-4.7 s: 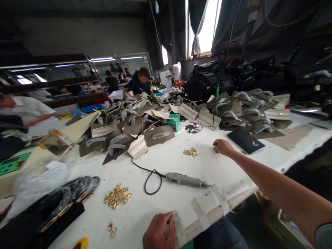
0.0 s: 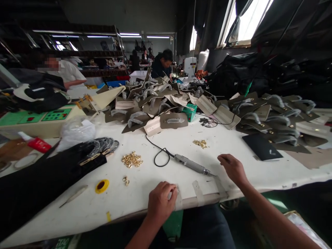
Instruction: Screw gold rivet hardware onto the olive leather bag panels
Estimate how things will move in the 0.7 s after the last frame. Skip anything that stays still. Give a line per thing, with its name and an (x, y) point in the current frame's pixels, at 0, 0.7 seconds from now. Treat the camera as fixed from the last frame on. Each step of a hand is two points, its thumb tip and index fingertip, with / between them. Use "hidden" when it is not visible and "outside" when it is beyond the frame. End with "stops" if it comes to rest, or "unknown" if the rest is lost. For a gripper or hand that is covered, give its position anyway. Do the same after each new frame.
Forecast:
right hand: (219, 157)/(219, 159) (203, 169)/(201, 173)

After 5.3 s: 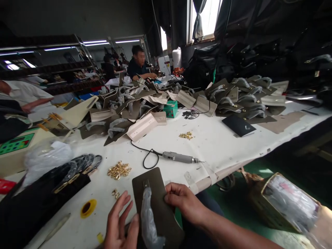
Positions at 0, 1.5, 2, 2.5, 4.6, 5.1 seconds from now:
olive leather panel with plastic-wrapped handle: (155, 211) outside outside outside (147, 212) (133, 233)
small gold rivet fitting: hidden (113, 198) (109, 198) (123, 186) hidden hidden
right hand: (164, 200)/(164, 201) (115, 201)/(114, 199) (111, 208)/(112, 206) (120, 189)/(127, 191) (142, 234)/(140, 227) (147, 248)/(132, 245)

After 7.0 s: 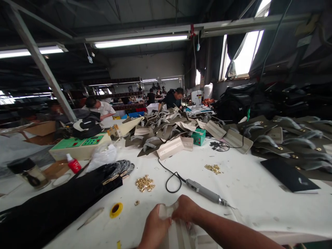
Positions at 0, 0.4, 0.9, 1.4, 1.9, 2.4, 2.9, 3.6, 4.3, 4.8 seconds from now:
olive leather panel with plastic-wrapped handle: (175, 232) outside outside outside (178, 236) outside outside outside outside outside
gray corded electric screwdriver: (206, 193) (206, 193) (206, 193) (206, 193) (206, 193) (206, 193) (206, 193) (206, 193) (205, 190) (181, 178)
left hand: (169, 220)/(168, 208) (172, 217)/(173, 213) (176, 216)/(174, 212) (175, 216)/(174, 212) (172, 222)/(172, 215) (176, 223)/(175, 215) stops
right hand: (176, 220)/(177, 216) (175, 217)/(179, 218) (212, 193)/(211, 192) (234, 188)/(233, 187) (231, 183)/(232, 189) (214, 188)/(217, 190) (174, 216)/(174, 220) (175, 217)/(177, 219) (203, 195)/(206, 185) (174, 181)/(177, 183)

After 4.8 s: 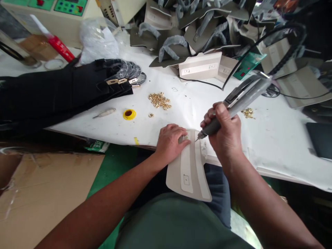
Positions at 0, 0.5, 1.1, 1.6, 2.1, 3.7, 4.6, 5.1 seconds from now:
olive leather panel with plastic-wrapped handle: (188, 168) (189, 172) (189, 171) (190, 177) hidden (191, 198) (137, 169) (174, 149)
gray corded electric screwdriver: (236, 105) (217, 112) (213, 114) (204, 122) (192, 118) (219, 129) stops
small gold rivet fitting: hidden hidden hidden hidden hidden hidden (143, 202) (178, 171)
right hand: (220, 106)/(215, 111) (192, 116)/(197, 125) (186, 122)/(191, 128) (182, 127)/(188, 130) (176, 129)/(183, 129) unknown

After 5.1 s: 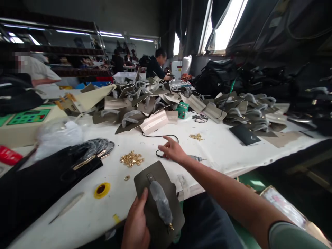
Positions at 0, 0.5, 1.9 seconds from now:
olive leather panel with plastic-wrapped handle: (159, 203) (172, 196) (165, 201)
small gold rivet fitting: (171, 227) (181, 215) (170, 224)
left hand: (144, 190)/(143, 183) (161, 176)/(165, 175) (158, 171)/(160, 171)
right hand: (159, 147)/(162, 137) (177, 172)/(175, 169) (136, 173)/(136, 171)

